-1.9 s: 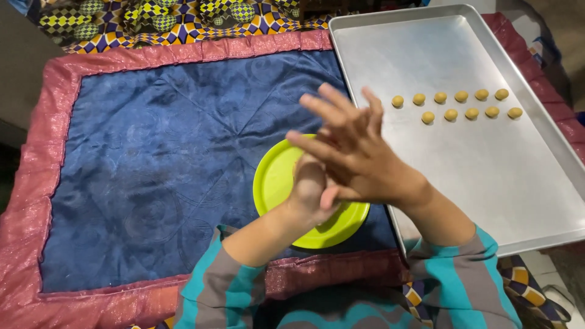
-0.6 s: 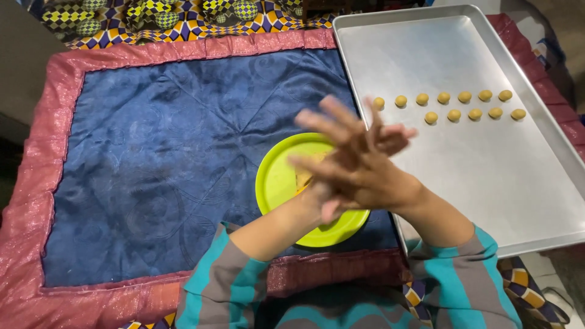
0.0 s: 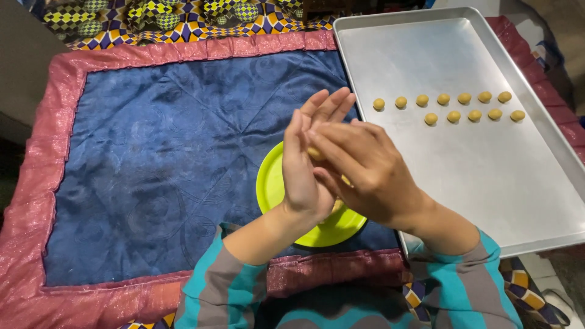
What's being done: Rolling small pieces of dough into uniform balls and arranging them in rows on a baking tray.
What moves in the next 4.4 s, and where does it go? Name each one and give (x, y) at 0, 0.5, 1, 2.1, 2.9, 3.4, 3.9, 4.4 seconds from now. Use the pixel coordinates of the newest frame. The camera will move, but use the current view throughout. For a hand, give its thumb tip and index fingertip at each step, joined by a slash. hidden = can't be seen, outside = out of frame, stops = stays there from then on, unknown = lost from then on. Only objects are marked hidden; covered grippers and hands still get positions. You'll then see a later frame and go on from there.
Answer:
small dough ball: (314, 153) (364, 148) hidden hidden hidden hidden hidden hidden
left hand: (300, 117)/(330, 93) (356, 151)/(373, 93) (353, 152)/(368, 94) (355, 159)/(370, 99) (349, 155)/(364, 113) (346, 152)/(361, 114) (348, 154)/(363, 113) (346, 153)/(365, 117)
right hand: (318, 170)/(310, 138) (345, 151)/(356, 131) (346, 143)/(351, 137) (340, 143)/(339, 138) stops

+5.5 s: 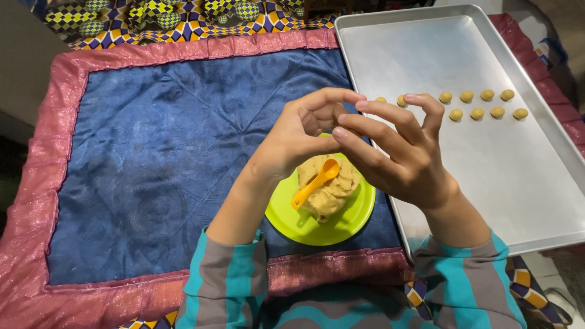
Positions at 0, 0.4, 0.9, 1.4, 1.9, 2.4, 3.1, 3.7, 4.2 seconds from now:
small dough ball: hidden hidden hidden hidden hidden hidden (361, 145) (427, 99) (411, 118)
left hand: (345, 145)/(359, 102) (350, 147)/(361, 105) (346, 146)/(361, 107) (348, 151)/(363, 111) (348, 148)/(366, 112) (347, 144)/(366, 113) (353, 153)/(371, 111) (364, 157)/(384, 125) (367, 154)/(387, 133)
right hand: (337, 137)/(336, 133) (333, 141)/(335, 135) (334, 139)/(339, 133) (339, 139)/(339, 137) (341, 141)/(342, 141) (340, 144)/(346, 139) (355, 164)/(348, 129) (422, 107)/(422, 96) (412, 123)/(410, 114)

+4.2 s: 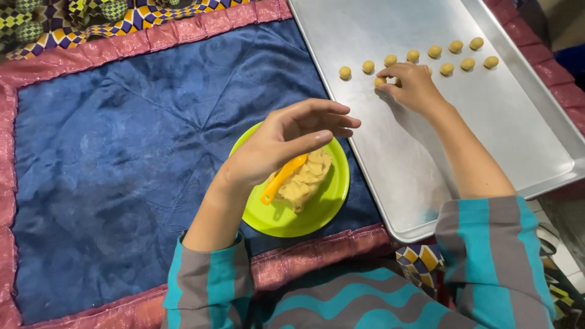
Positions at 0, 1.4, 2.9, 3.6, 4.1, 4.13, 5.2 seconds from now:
small dough ball: (380, 83) hidden (356, 99) stops
orange measuring spoon: (283, 176) (290, 181) (231, 151) (236, 154) stops
small piece of dough: hidden hidden (262, 160) (272, 148) (280, 141) (280, 141) hidden
left hand: (326, 140)/(345, 113) (280, 181)/(277, 176) (231, 158)/(234, 155) (236, 160)/(240, 157) stops
right hand: (383, 88)/(379, 78) (330, 124)/(324, 108) (273, 159)/(261, 154) (274, 151)/(260, 150) (277, 139)/(270, 140) (279, 139)/(271, 141) (292, 155)/(282, 148)

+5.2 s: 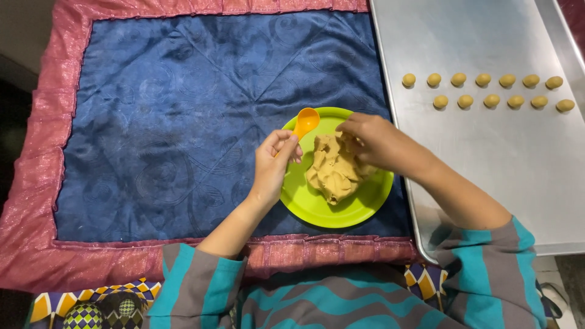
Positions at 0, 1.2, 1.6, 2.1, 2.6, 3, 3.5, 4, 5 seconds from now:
small piece of dough: hidden (357, 112) (359, 104) (358, 100) (358, 97) (357, 94) (361, 109) (365, 105) (353, 121)
right hand: (352, 145)/(342, 135) (364, 111)/(348, 110) (351, 114)/(346, 102) (353, 127)/(337, 122) (348, 137)/(339, 132) (355, 103)/(346, 84) (361, 110)/(345, 103) (361, 108)/(347, 103) (344, 126)/(331, 101)

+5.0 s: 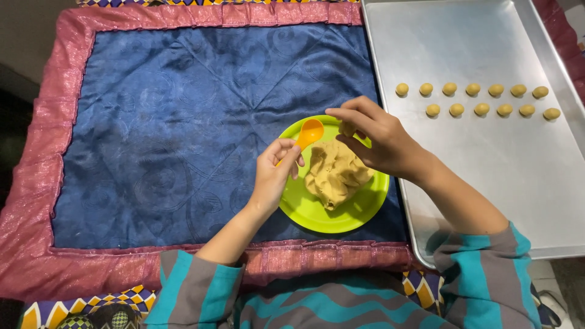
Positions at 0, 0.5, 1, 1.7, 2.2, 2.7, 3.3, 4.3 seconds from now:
orange measuring spoon: (302, 141) (306, 144) (310, 147) (315, 155) (325, 170) (327, 180) (337, 187) (333, 184)
small piece of dough: (347, 128) hidden hidden hidden (350, 158) (348, 170) (357, 177) (352, 176)
left hand: (297, 148)/(301, 144) (300, 151)/(304, 148) (304, 154)/(307, 152) (311, 162)/(313, 157) (322, 174)/(322, 170) (329, 184)/(330, 179) (335, 191)/(339, 184) (332, 187)/(335, 182)
right hand: (338, 133)/(326, 109) (335, 141)/(324, 129) (356, 148)/(350, 138) (363, 153)/(357, 141) (356, 164)/(355, 142) (344, 179)/(347, 157) (352, 179)/(344, 171) (351, 171)/(347, 161)

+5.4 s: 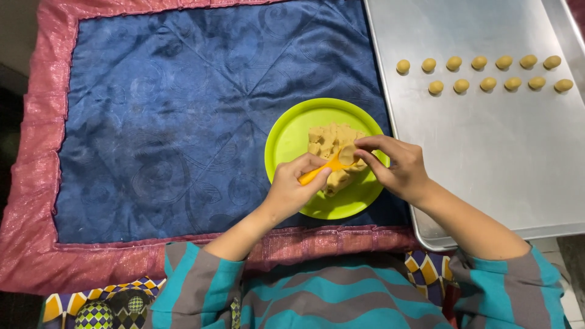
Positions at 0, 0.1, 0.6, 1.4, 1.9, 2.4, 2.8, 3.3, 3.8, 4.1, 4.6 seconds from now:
orange measuring spoon: (329, 165) (331, 166) (336, 178) (313, 146) (317, 150) (330, 166) (334, 169) (336, 174) (324, 156) (334, 164) (327, 159)
small piece of dough: (348, 155) (349, 157) (356, 172) (330, 134) (334, 139) (350, 155) (353, 159) (363, 149) (372, 139) (356, 145) (367, 138)
left hand: (328, 171)/(331, 165) (328, 172)/(331, 166) (333, 181)/(336, 178) (311, 152)/(314, 147) (315, 156)/(318, 151) (328, 170)/(330, 165) (330, 174)/(334, 170) (334, 178)/(339, 172) (321, 163)/(323, 157) (331, 172)/(334, 164) (323, 165)/(324, 158)
right hand: (359, 150)/(356, 142) (360, 149)/(356, 144) (358, 156)/(353, 157) (369, 144)/(348, 146) (351, 158)/(346, 128) (345, 164)/(342, 140) (344, 163)/(345, 150) (351, 160)/(348, 148) (370, 140)/(358, 131) (347, 172)/(345, 128) (357, 153)/(358, 116)

